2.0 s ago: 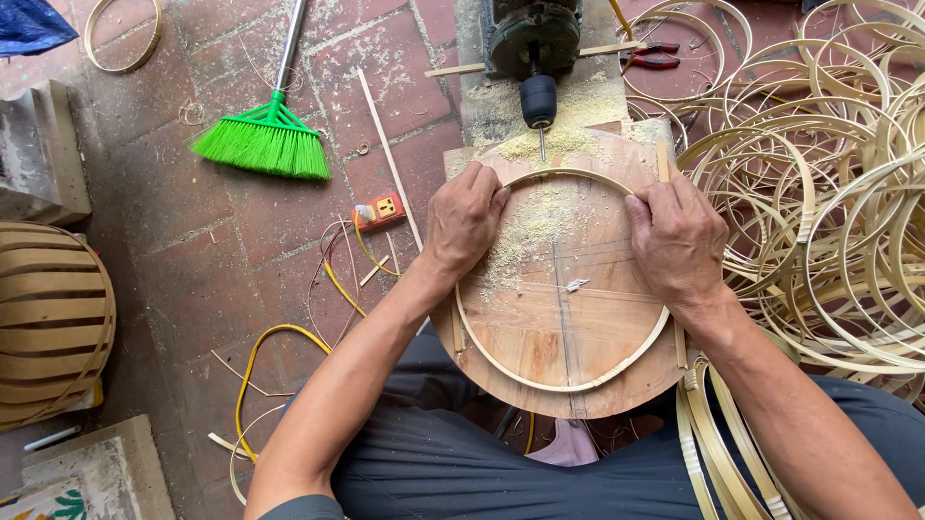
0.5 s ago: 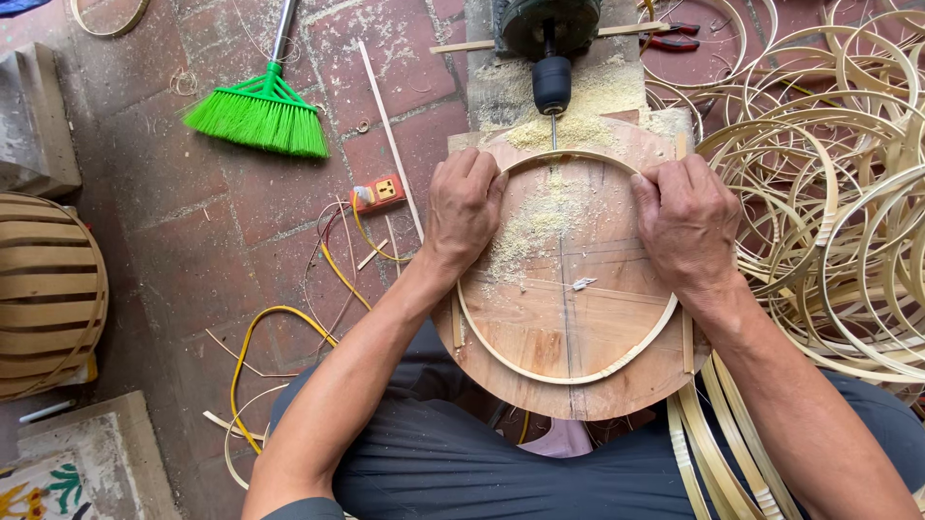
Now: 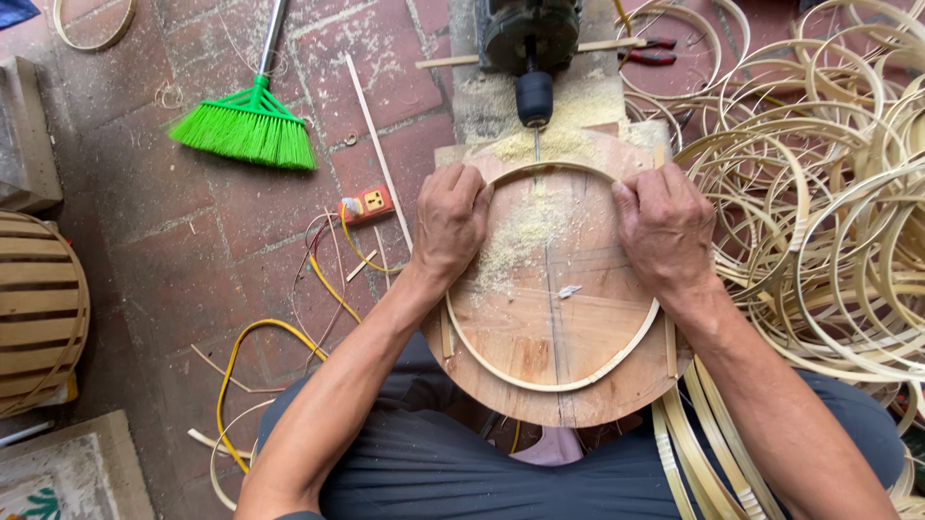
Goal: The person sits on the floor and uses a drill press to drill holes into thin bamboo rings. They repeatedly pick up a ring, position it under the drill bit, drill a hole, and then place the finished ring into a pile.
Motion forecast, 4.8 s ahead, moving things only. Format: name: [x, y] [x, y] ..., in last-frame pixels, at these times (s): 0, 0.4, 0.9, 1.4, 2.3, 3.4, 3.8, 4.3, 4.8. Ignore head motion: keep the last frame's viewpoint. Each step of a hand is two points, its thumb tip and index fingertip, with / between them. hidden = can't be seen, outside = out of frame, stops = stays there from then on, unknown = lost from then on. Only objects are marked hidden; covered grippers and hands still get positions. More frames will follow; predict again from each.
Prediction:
thin bamboo ring: [552, 276] [552, 275] [553, 280] [550, 337] [563, 320] [552, 302] stops
left hand: [490, 187]/[476, 195] [489, 189]/[475, 195] [487, 189]/[476, 198] [471, 269]/[467, 265] [512, 211]/[498, 215] [487, 203]/[474, 209] [484, 209]/[470, 221] [508, 196]/[491, 198] [503, 198]/[487, 202]
right hand: [615, 191]/[631, 194] [611, 190]/[627, 192] [616, 192]/[630, 196] [638, 331]/[662, 298] [644, 255]/[653, 248] [635, 238]/[648, 250] [631, 224]/[642, 239] [626, 227]/[640, 240] [623, 228]/[635, 238]

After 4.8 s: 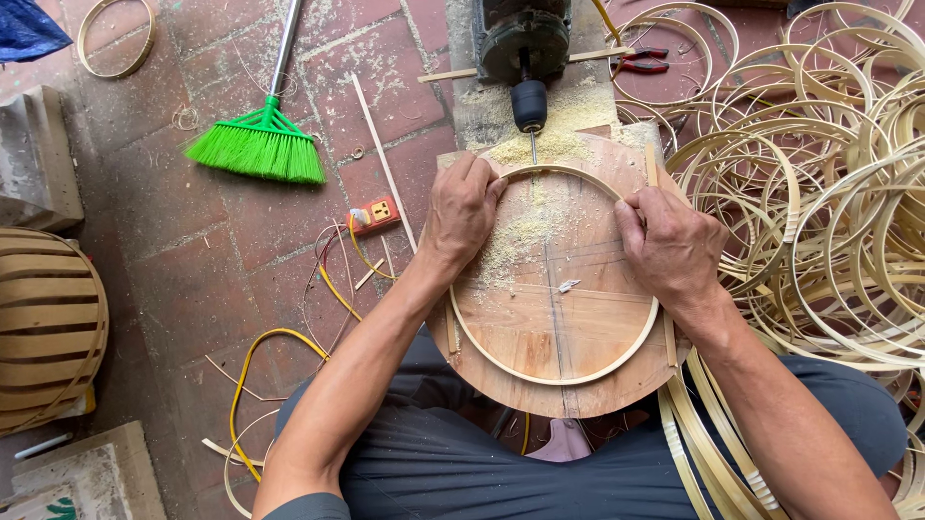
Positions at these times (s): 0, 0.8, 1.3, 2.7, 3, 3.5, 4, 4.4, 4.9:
thin bamboo ring: hidden hidden hidden [761, 471] [836, 495] [598, 348] [547, 298] [537, 295] [538, 293]
left hand: [505, 181]/[490, 184] [499, 176]/[485, 184] [493, 175]/[480, 183] [730, 507]/[737, 499] outside [495, 268]/[493, 222] [482, 216]/[473, 208] [495, 198]/[481, 197] [497, 191]/[485, 190]
right hand: [621, 204]/[633, 213] [612, 201]/[630, 213] [609, 198]/[626, 211] [870, 499]/[835, 497] outside [718, 295]/[717, 251] [618, 216]/[615, 204] [584, 208]/[600, 209] [590, 207]/[610, 212]

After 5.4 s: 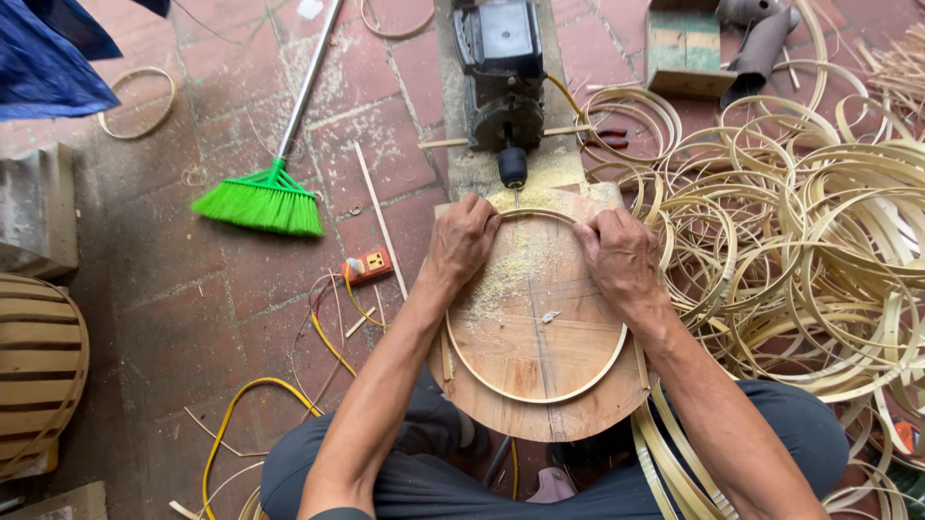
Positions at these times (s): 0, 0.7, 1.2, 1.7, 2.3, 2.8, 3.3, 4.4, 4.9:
thin bamboo ring: [536, 306] [553, 325] [550, 317] [547, 310] [546, 307] [545, 304] [543, 302] [569, 359] [550, 305]
left hand: [497, 216]/[487, 218] [515, 239]/[502, 228] [503, 235]/[483, 232] [497, 231]/[481, 234] [493, 230]/[478, 232] [492, 230]/[477, 234] [488, 228]/[473, 232] [504, 261]/[484, 250] [497, 232]/[480, 232]
right hand: [577, 231]/[595, 235] [599, 251]/[608, 238] [616, 251]/[617, 238] [601, 244]/[614, 241] [594, 236]/[608, 238] [593, 232]/[606, 234] [588, 230]/[601, 231] [634, 287]/[638, 278] [620, 249]/[625, 242]

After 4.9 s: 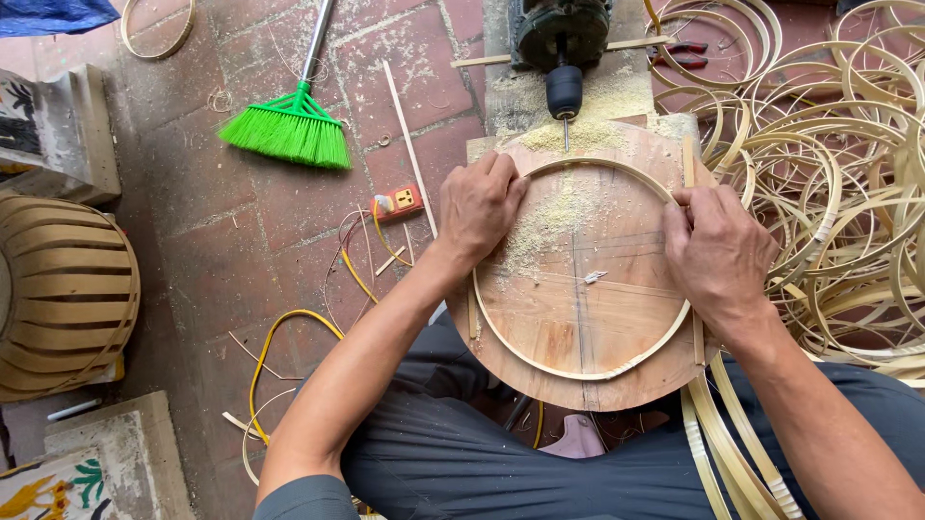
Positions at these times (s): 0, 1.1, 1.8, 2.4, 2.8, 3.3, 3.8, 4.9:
thin bamboo ring: [581, 269] [576, 267] [574, 273] [596, 324] [582, 283] stops
left hand: [528, 182]/[508, 181] [511, 187]/[497, 190] [515, 188]/[501, 197] [544, 206]/[519, 191] [545, 191]/[520, 186] [541, 186]/[520, 187] stops
right hand: [672, 210]/[679, 203] [647, 195]/[664, 198] [651, 204]/[666, 209] [682, 261]/[686, 243] [661, 211]/[674, 214] [655, 206]/[673, 209] [653, 205]/[674, 208] [646, 203]/[667, 209]

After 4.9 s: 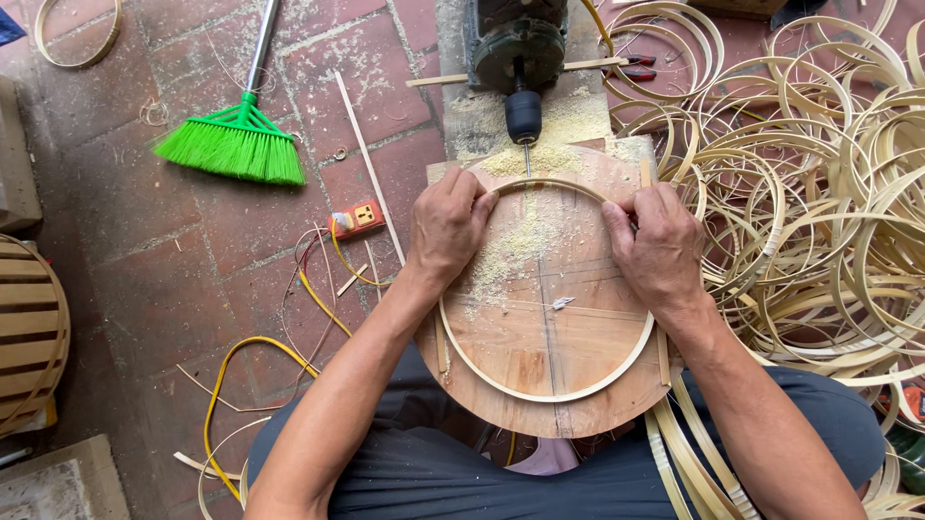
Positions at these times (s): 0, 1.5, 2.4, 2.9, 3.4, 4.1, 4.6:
thin bamboo ring: [546, 289] [600, 370] hidden hidden hidden hidden hidden
thin bamboo ring: hidden hidden outside [666, 343] [566, 333] [546, 317] [540, 314]
thin bamboo ring: hidden hidden outside [767, 506] outside stops
left hand: [496, 195]/[475, 199] [509, 253]/[498, 236] [801, 400]/[793, 367] [525, 306]/[521, 256] [485, 275]/[488, 252] [484, 221]/[478, 222] [496, 210]/[481, 213]
right hand: [606, 209]/[626, 214] [724, 260]/[729, 265] outside [875, 494]/[862, 423] [645, 283]/[653, 248] [607, 230]/[619, 238] [588, 219]/[608, 227]

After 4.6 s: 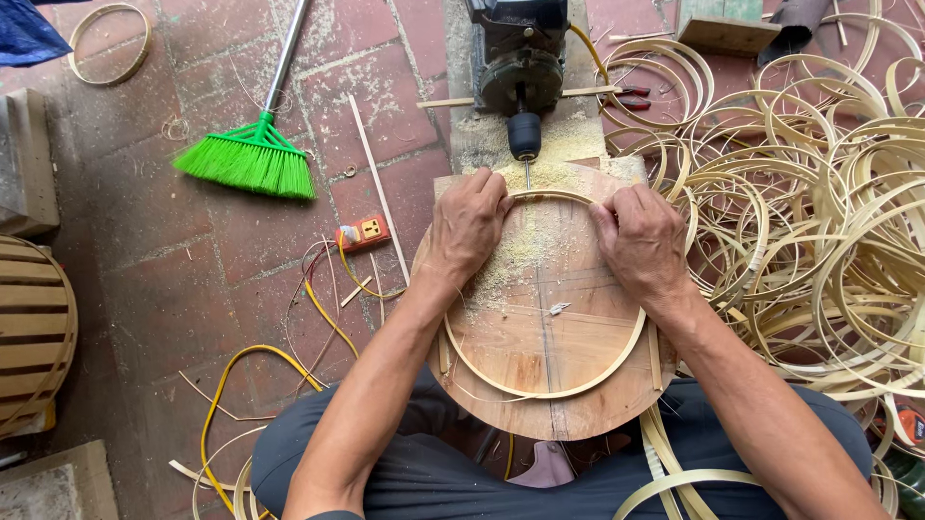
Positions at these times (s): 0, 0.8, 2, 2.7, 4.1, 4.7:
thin bamboo ring: [543, 293] [563, 329] [556, 305] [556, 300] [547, 292] [591, 319]
left hand: [509, 195]/[495, 196] [493, 239]/[485, 243] [522, 203]/[499, 204] [507, 208]/[493, 208] [494, 196]/[478, 204] [557, 230]/[531, 219]
right hand: [592, 209]/[611, 216] [642, 282]/[661, 259] [618, 233]/[624, 224] [610, 224]/[628, 226] [597, 208]/[613, 216] [636, 245]/[643, 223]

